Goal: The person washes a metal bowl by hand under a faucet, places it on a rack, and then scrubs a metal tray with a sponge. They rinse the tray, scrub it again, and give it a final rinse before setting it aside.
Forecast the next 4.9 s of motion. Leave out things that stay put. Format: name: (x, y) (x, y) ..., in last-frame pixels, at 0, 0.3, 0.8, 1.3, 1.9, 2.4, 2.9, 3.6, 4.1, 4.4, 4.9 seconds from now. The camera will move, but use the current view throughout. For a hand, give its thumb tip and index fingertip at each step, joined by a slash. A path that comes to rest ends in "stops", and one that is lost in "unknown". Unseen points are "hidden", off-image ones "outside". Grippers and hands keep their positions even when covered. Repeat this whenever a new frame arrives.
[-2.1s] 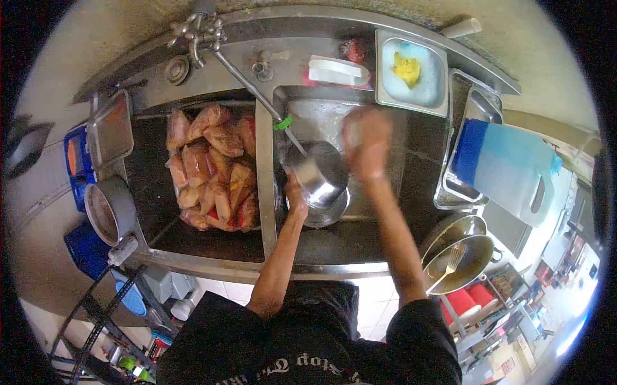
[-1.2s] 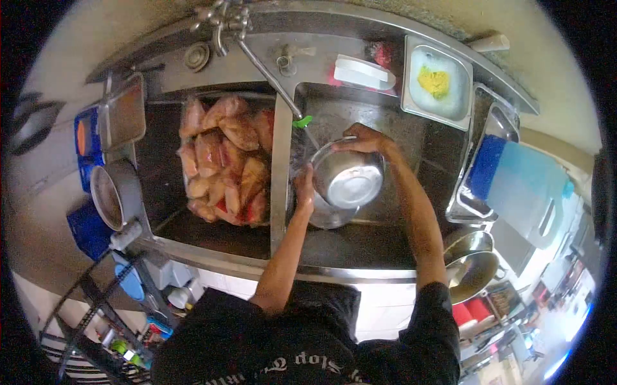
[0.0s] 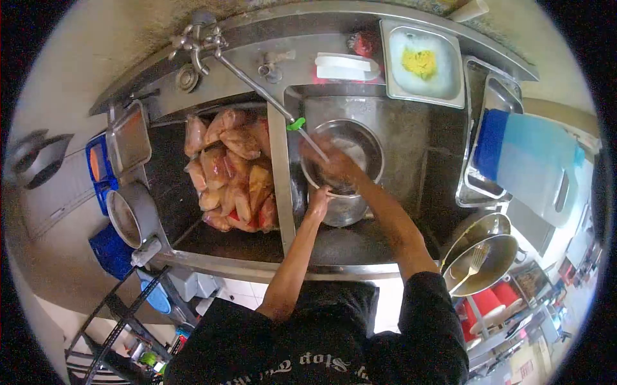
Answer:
stainless steel bowl: (342, 158) (332, 148) (348, 147) (337, 154) (356, 155) (346, 148) (304, 214) (126, 215) stops
stainless steel bowl: (341, 209) (341, 209) (341, 209) (341, 209) (341, 209) (341, 209) (341, 209) (341, 209) (341, 209) (340, 196) (341, 194)
left hand: (328, 186)/(319, 174) (328, 177)/(302, 164) (334, 174)/(330, 171) (312, 150)/(324, 146) (337, 193)/(340, 192) (260, 259)/(266, 253) (148, 265)/(152, 254) (137, 262)/(141, 247) (193, 276)/(204, 274) (311, 288)/(317, 284) (318, 193)/(311, 186)
right hand: (322, 157)/(319, 139) (350, 175)/(352, 159) (383, 141)/(381, 124) (342, 180)/(340, 170) (366, 156)/(365, 151) (361, 169)/(360, 160) (317, 263)/(320, 246) (137, 246)/(130, 246) (300, 236)/(310, 235) (336, 227)/(337, 218) (362, 198)/(362, 188)

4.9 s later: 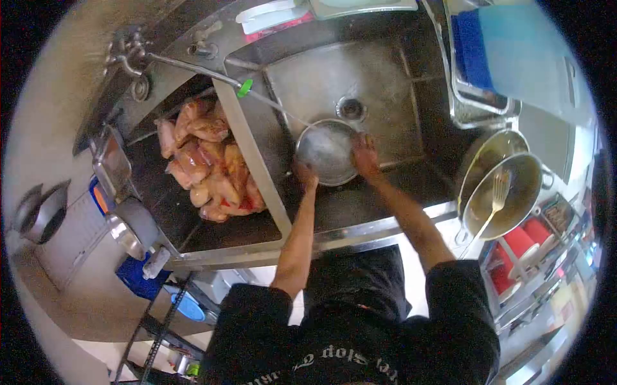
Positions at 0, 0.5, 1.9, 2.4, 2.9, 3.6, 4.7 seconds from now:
stainless steel bowl: (330, 152) (343, 150) (380, 113) (375, 116) (365, 103) (328, 138) (320, 118)
stainless steel bowl: hidden hidden (395, 116) (389, 118) (384, 108) (385, 92) (385, 92)
left hand: (307, 157)/(298, 153) (312, 149)/(308, 148) (384, 123)/(385, 118) (380, 134)/(375, 125) (380, 123)/(372, 111) (298, 123)/(308, 127) (294, 128)/(302, 130)
right hand: (353, 150)/(350, 139) (380, 130)/(377, 130) (381, 135)/(389, 135) (371, 146)/(377, 139) (377, 140)/(383, 128) (315, 112)/(324, 96) (316, 149)/(317, 137)

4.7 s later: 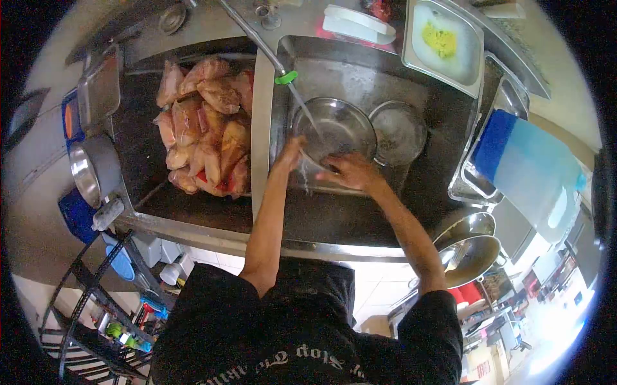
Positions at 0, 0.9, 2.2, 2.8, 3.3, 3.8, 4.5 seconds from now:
stainless steel bowl: (334, 135) (340, 135) (333, 122) (322, 133) (345, 144) (336, 210) (76, 201)
left hand: (302, 131)/(307, 136) (312, 157)/(311, 161) (306, 117)/(314, 123) (296, 141)/(290, 135) (254, 228)/(263, 217) (194, 290)/(173, 214) (93, 211)/(83, 199)
right hand: (325, 165)/(328, 154) (329, 142)/(327, 121) (330, 98)/(339, 86) (333, 148)/(331, 142) (356, 161)/(360, 150) (321, 195)/(320, 167) (322, 157)/(335, 145)

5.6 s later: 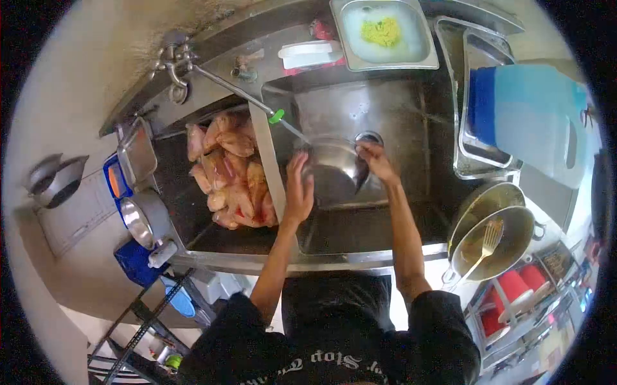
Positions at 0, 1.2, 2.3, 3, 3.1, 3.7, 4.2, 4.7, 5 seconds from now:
stainless steel bowl: (335, 169) (352, 146) (354, 152) (364, 171) (362, 170) (362, 173) (358, 173) (369, 171) (353, 172)
left hand: (315, 172)/(309, 156) (317, 138)/(325, 138) (314, 164)/(311, 154) (323, 167)/(326, 164) (323, 168)/(326, 164) (322, 170)/(328, 160) (319, 163)/(321, 159) (323, 151)/(327, 149) (314, 169)/(315, 164)
right hand: (358, 146)/(354, 142) (320, 183)/(326, 167) (323, 133)/(316, 115) (330, 141)/(335, 131) (329, 143)/(335, 133) (334, 136)/(338, 130) (351, 130)/(353, 128) (357, 130)/(372, 125) (327, 134)/(342, 131)

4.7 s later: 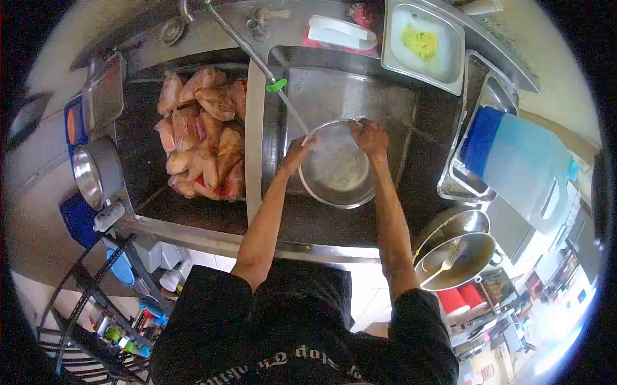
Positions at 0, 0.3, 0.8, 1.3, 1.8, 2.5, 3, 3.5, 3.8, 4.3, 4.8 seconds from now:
stainless steel bowl: (340, 164) (322, 160) (331, 159) (331, 121) (331, 134) (349, 180) (327, 146) (305, 172) (240, 215) (102, 141) (97, 17)
left hand: (310, 134)/(313, 133) (296, 151)/(297, 145) (297, 159)/(298, 160) (299, 137)/(298, 131) (303, 138)/(307, 138) (335, 172)/(335, 169) (296, 150)/(286, 140) (283, 171)/(291, 174) (231, 237)/(226, 227) (134, 140)/(109, 149) outside/(126, 11)
right hand: (351, 123)/(366, 121) (320, 118)/(332, 119) (326, 158)/(326, 137) (328, 163)/(339, 135) (337, 157)/(346, 152) (359, 155)/(371, 147) (348, 136)/(348, 137) (352, 105)/(351, 104) outside outside outside

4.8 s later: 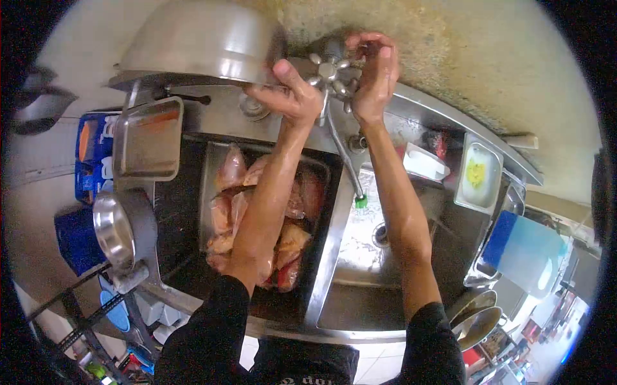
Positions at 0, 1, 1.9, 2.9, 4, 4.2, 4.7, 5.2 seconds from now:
stainless steel bowl: hidden hidden hidden (57, 209) outside outside outside outside
stainless steel bowl: (118, 229) (118, 229) (119, 229) (68, 173) outside hidden hidden hidden
stainless steel bowl: (202, 46) (197, 77) (96, 356) (146, 383) outside hidden hidden hidden
left hand: (281, 62)/(244, 64) (292, 49)/(266, 42) (121, 373)/(107, 360) outside outside outside outside outside
right hand: (389, 46)/(367, 35) (365, 60)/(370, 51) (131, 268)/(123, 260) (54, 205)/(43, 208) outside outside outside outside

